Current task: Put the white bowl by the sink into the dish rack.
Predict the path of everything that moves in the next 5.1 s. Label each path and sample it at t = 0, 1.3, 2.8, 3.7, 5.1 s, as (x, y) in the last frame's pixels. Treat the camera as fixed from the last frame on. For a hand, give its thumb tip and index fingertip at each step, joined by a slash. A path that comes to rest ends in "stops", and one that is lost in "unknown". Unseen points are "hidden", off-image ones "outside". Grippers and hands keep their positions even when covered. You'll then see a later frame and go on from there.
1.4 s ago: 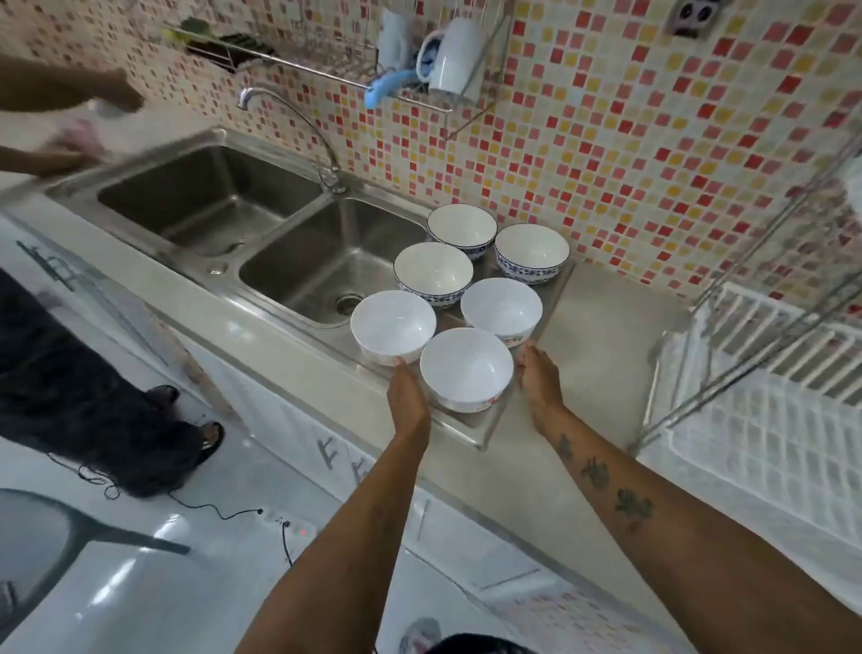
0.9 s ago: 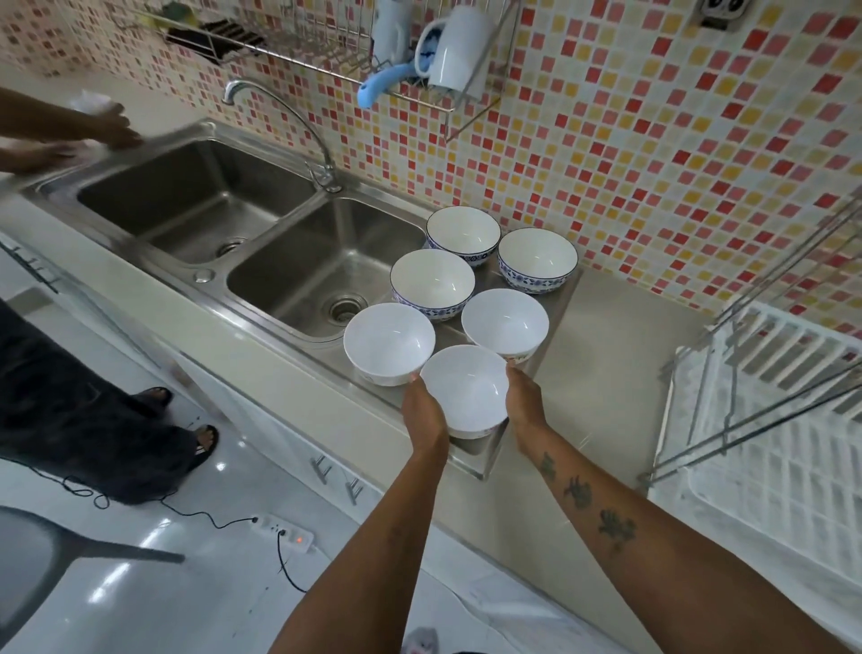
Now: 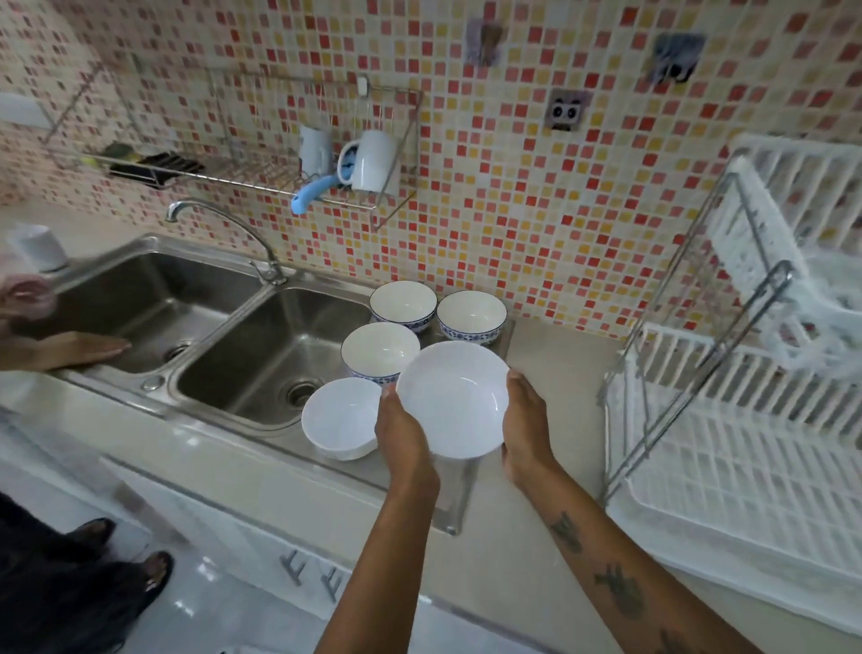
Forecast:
white bowl with bear print: (455, 399) outside outside stops
white bowl with bear print: (342, 417) (342, 417) (342, 417) (342, 417) (464, 262)
left hand: (393, 381)/(407, 373) outside (607, 181)/(638, 197) (301, 404)/(312, 414) unknown
right hand: (510, 371)/(486, 365) outside (794, 133)/(745, 148) (394, 384)/(386, 393) (520, 224)/(506, 206)

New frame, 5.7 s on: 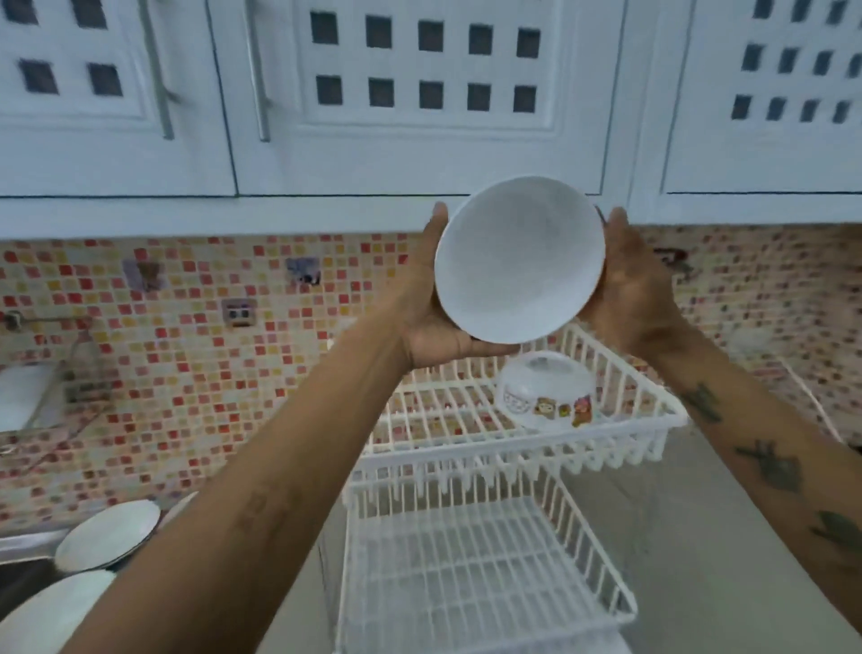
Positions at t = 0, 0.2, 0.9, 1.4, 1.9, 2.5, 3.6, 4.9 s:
white bowl with bear print: (519, 259) (553, 281) (549, 364) (543, 384) (545, 388) stops
left hand: (449, 210)/(514, 253) (548, 245)/(540, 279) (540, 315)/(486, 343) (542, 341)/(493, 352) (545, 352)/(491, 360) (373, 292)/(381, 302) (27, 641)/(79, 643) (104, 629)/(125, 618)
right hand: (604, 203)/(545, 196) (635, 212)/(570, 256) (568, 330)/(558, 323) (573, 355)/(557, 352) (574, 350)/(563, 340) (430, 305)/(427, 320) (198, 521)/(190, 538) (192, 566)/(192, 582)

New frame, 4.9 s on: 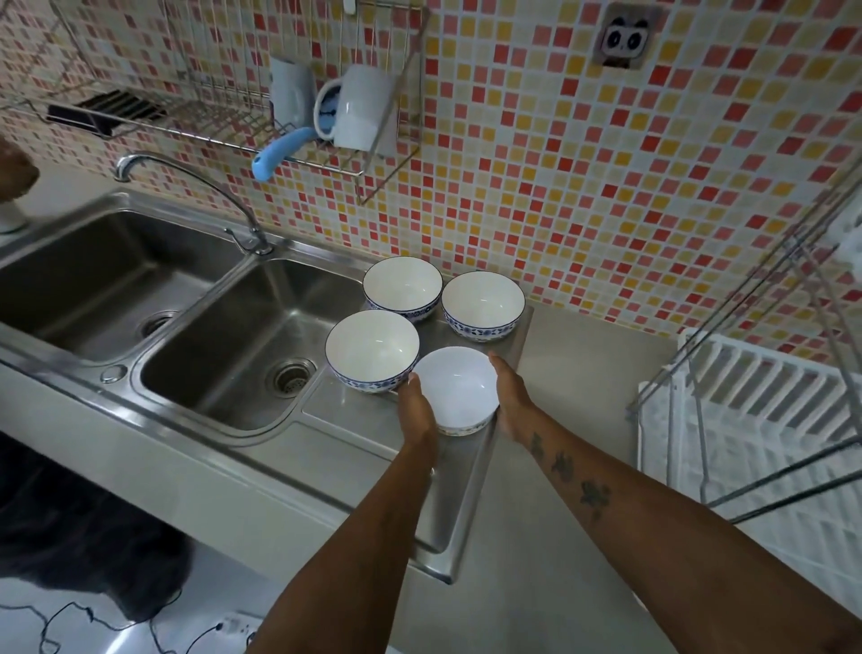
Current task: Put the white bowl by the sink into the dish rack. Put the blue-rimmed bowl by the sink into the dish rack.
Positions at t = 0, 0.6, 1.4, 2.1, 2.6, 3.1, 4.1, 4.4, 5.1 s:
white bowl with bear print: (455, 390) (533, 304) hidden outside outside outside outside stops
left hand: (415, 374)/(424, 368) (454, 290)/(477, 277) unknown
right hand: (485, 354)/(475, 363) (647, 276)/(615, 245) unknown

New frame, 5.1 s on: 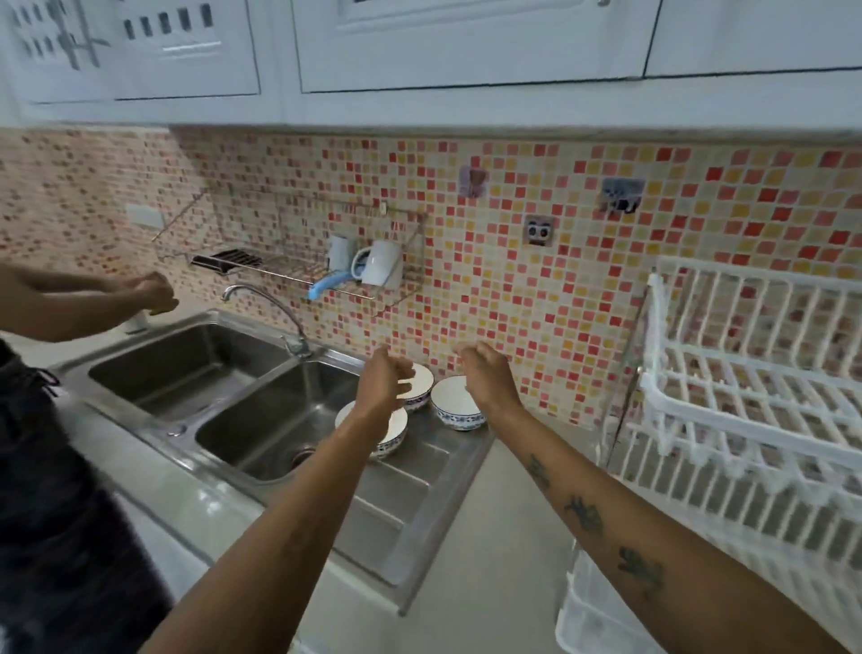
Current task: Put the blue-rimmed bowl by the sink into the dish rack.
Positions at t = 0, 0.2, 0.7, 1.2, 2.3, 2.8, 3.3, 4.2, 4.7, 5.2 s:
blue-rimmed floral bowl: (380, 429) (380, 429) (380, 429) (380, 429) (397, 373) (536, 329) outside (861, 362) (797, 385) (779, 397)
left hand: (382, 348)/(413, 369) (348, 376)/(381, 398) (321, 401)/(344, 417) (322, 392)/(328, 407) (335, 364)/(369, 360) unknown
right hand: (461, 349)/(447, 355) (446, 386)/(438, 391) (417, 408)/(412, 418) (405, 404)/(402, 413) (443, 366)/(437, 356) unknown

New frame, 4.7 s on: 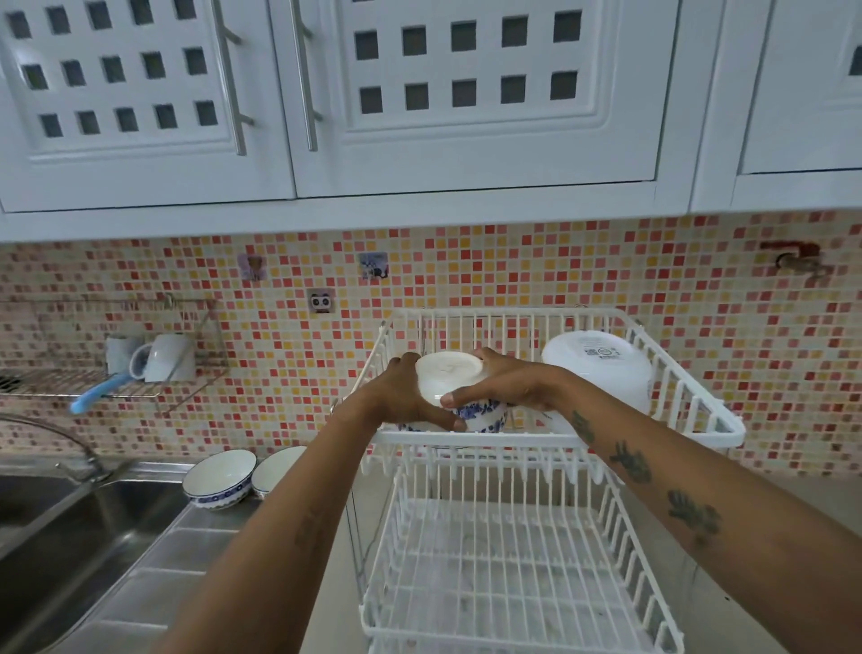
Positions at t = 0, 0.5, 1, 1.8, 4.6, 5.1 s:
blue-rimmed floral bowl: (454, 391) (447, 402) (451, 402) (451, 414) stops
blue-rimmed floral bowl: (276, 472) (276, 472) (276, 472) (276, 472) hidden (405, 276)
left hand: (464, 422)/(436, 375) (443, 354)/(421, 362) (428, 359)/(413, 353) (184, 421)/(205, 432) unknown
right hand: (444, 400)/(460, 365) (439, 344)/(448, 357) (443, 360)/(462, 345) (237, 398)/(245, 412) unknown

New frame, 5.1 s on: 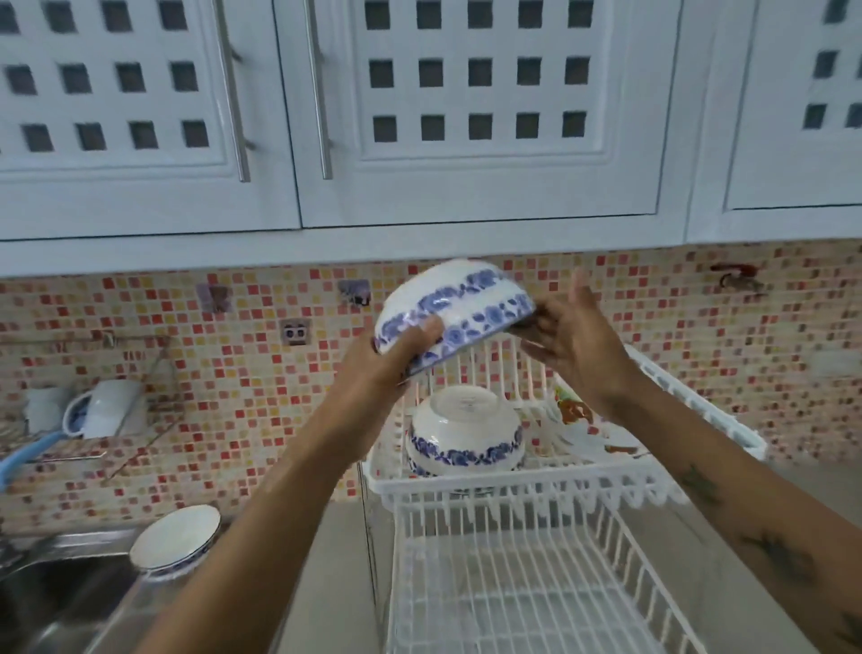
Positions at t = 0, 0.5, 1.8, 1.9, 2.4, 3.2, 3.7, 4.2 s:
blue-rimmed floral bowl: (451, 314) (460, 386) (450, 409) (450, 408) (455, 407) (504, 407) stops
left hand: (447, 336)/(454, 316) (493, 429)/(448, 362) (480, 398)/(427, 378) (462, 376)/(424, 385) (452, 373)/(413, 379) (160, 456)/(183, 452) (72, 543)/(94, 552) (99, 540)/(114, 555)
right hand: (568, 268)/(505, 303) (488, 353)/(478, 370) (478, 377)/(475, 367) (477, 371)/(473, 366) (472, 367)/(473, 365) (177, 425)/(161, 432) (202, 509)/(197, 524) (211, 508)/(203, 518)

